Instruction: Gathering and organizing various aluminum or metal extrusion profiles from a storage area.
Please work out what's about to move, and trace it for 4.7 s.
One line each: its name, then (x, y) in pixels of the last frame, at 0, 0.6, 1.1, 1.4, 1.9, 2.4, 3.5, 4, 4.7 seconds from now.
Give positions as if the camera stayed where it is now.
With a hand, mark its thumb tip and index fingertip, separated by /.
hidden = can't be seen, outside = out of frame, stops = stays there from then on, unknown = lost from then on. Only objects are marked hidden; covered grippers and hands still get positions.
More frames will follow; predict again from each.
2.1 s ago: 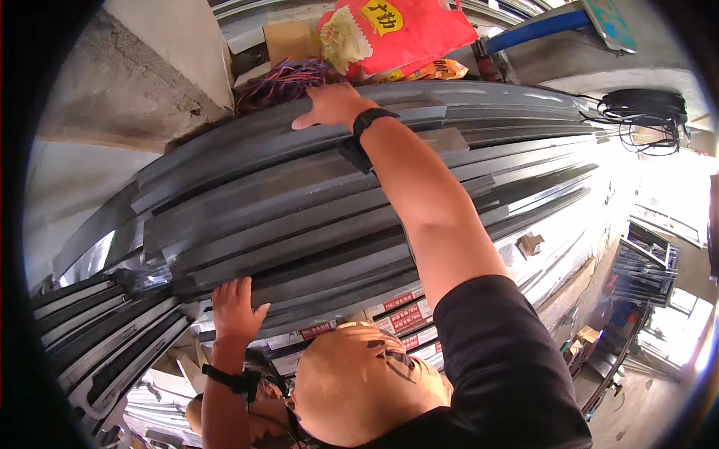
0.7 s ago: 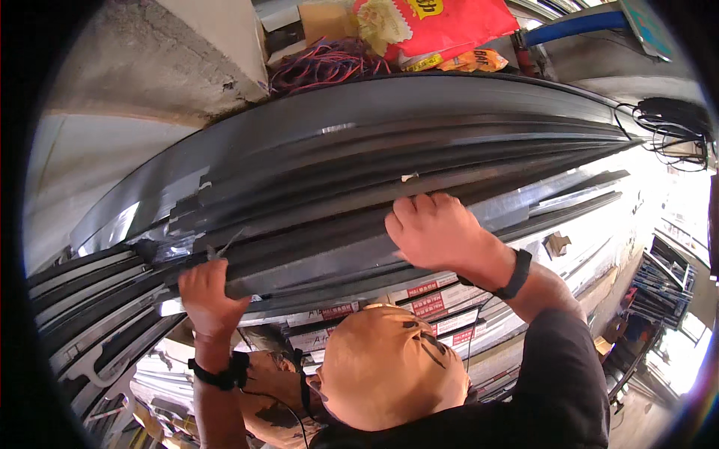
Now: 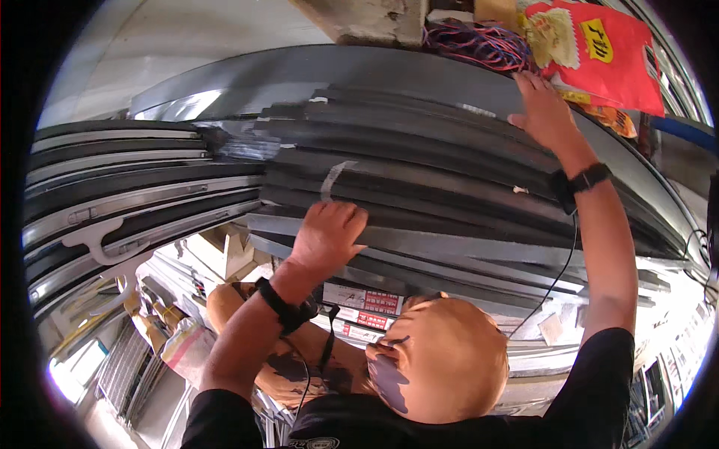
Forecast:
wide grey aluminum profile: (438, 81) (438, 81) (438, 81) (438, 81) (497, 105) (489, 97) (430, 81) (422, 78) (502, 115)
narrow grey aluminum profile: (438, 244) (524, 254) stops
left hand: (357, 249)/(363, 217) (327, 248)/(343, 238) (318, 235)/(330, 202) (289, 139)/(296, 105) (327, 122)/(335, 77) (327, 136)/(329, 95) (334, 168)/(331, 132) (334, 159)/(330, 121) (270, 72)/(264, 56)
right hand: (517, 120)/(520, 79) (565, 171)/(589, 151) (577, 216)/(597, 202) (530, 133)/(539, 93) (552, 140)/(558, 120) (553, 126)/(552, 109) (544, 133)/(543, 100) (555, 131)/(555, 99) (575, 152)/(577, 140)

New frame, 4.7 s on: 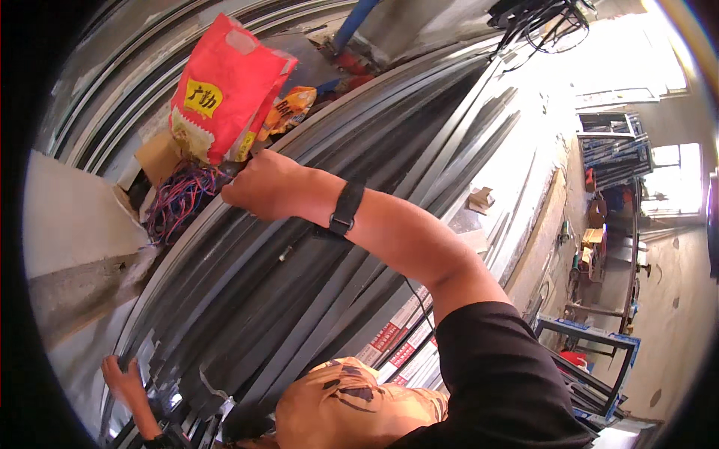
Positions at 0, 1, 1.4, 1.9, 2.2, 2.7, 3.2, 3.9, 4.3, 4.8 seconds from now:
wide grey aluminum profile: (230, 219) (250, 188) (251, 191) (267, 184) (268, 190) (312, 209) (344, 224) (382, 214) (379, 214) (372, 204)
left hand: (126, 364)/(114, 361) (115, 378)/(103, 368) (107, 389)/(92, 376) (111, 377)/(102, 369) (124, 395)/(109, 383) (148, 393)/(128, 377) (150, 393)/(128, 367) (154, 402)/(129, 370) (154, 401)/(130, 371) (174, 377)/(156, 351)
right hand: (252, 205)/(245, 195) (354, 84)/(351, 89) (330, 99)/(323, 100) (388, 108)/(349, 102) (397, 115)/(366, 104) (444, 118)/(415, 115) (451, 140)/(434, 145) (502, 129)/(485, 130) (497, 118)/(479, 120) (481, 126)/(471, 131)

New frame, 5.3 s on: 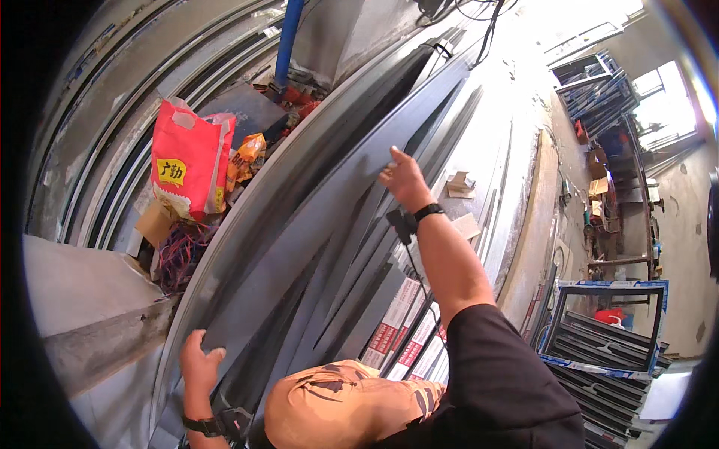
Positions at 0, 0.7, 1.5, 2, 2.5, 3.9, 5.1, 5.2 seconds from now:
wide grey aluminum profile: (320, 219) (308, 226) (321, 219) (281, 283) (289, 284) (313, 249) (396, 154) (398, 151)
left hand: (220, 355)/(205, 335) (188, 401)/(164, 376) (187, 373)/(178, 373) (167, 385)/(150, 379) (196, 391)/(183, 387) (246, 363)/(235, 354) (234, 391)/(220, 385) (248, 409)/(232, 402)
right hand: (392, 145)/(383, 158) (380, 151)/(372, 157) (379, 156)/(370, 162) (389, 153)/(380, 158) (380, 176)/(379, 184) (299, 276)/(269, 262) (371, 223)/(339, 201) (385, 303)/(359, 283)

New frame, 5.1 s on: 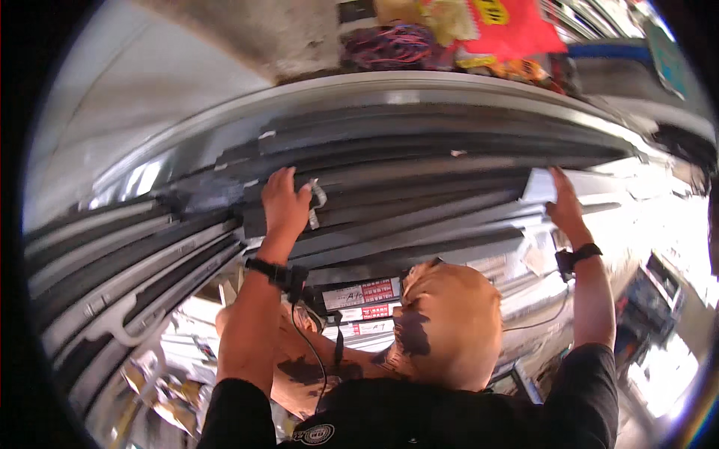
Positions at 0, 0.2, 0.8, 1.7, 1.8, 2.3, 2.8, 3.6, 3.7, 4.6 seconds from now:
bunch of black rubber seal strips: (680, 163) (680, 163) (680, 163) (680, 163) (680, 163) (680, 163) (680, 163) (680, 163) (680, 163) (566, 154)
left hand: (306, 187)/(295, 169) (305, 216)/(292, 195) (230, 347)/(229, 327) (257, 349)/(250, 329) (271, 355)/(261, 332) outside/(502, 441) (537, 336)/(529, 313) (662, 215)/(659, 198) (657, 211)/(654, 193) (602, 194)/(602, 168)
right hand: (550, 203)/(553, 170) (522, 256)/(523, 226) (443, 422)/(441, 416) outside outside/(440, 444) (495, 436)/(497, 428) (543, 415)/(543, 406) (647, 301)/(647, 291) (648, 286)/(650, 275) (630, 210)/(627, 209)

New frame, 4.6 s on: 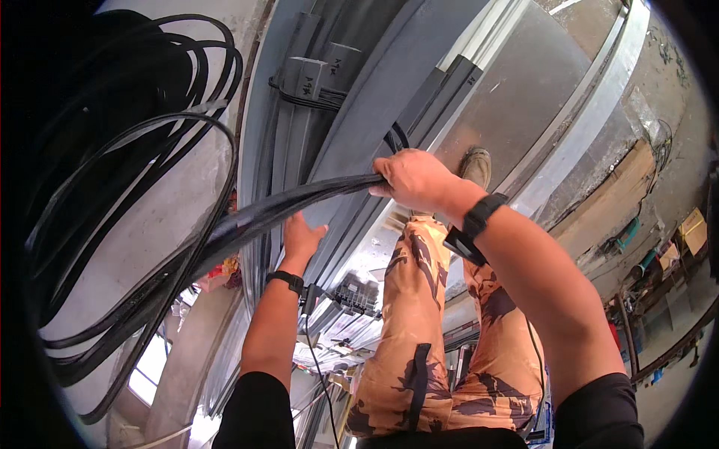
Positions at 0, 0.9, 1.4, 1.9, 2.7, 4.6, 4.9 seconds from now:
wide grey aluminum profile: (376, 95) (332, 116) (275, 79) (309, 28) (486, 71) (514, 117) (509, 38)
bunch of black rubber seal strips: (298, 199) (305, 64) outside (321, 30) (226, 311) hidden (66, 199)
left hand: (324, 228)/(296, 202) (281, 228)/(266, 208) (229, 223)/(219, 207) (233, 206)/(220, 198) (405, 268)/(380, 217) unknown
right hand: (379, 196)/(388, 180) (451, 57)/(463, 39) unknown

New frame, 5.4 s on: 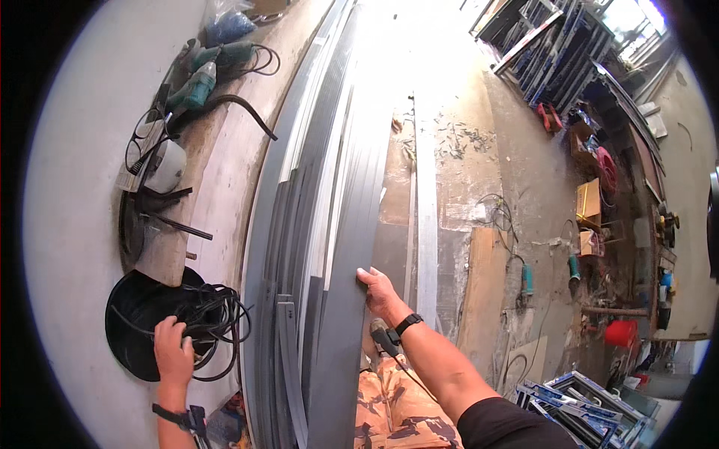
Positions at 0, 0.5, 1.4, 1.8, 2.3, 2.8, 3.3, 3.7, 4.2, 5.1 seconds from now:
wide grey aluminum profile: (354, 241) (366, 286) (471, 332) (465, 378) (459, 379) outside outside outside outside outside
left hand: (191, 346)/(186, 330) (358, 364)/(354, 348) (454, 340)/(445, 317) (425, 325)/(475, 327) (459, 347)/(494, 354) (502, 404)/(507, 395) outside/(500, 440) (532, 448)/(516, 440) outside outside
right hand: (358, 268)/(353, 267) (372, 258)/(373, 256) (468, 432)/(471, 416) outside outside outside outside outside outside outside

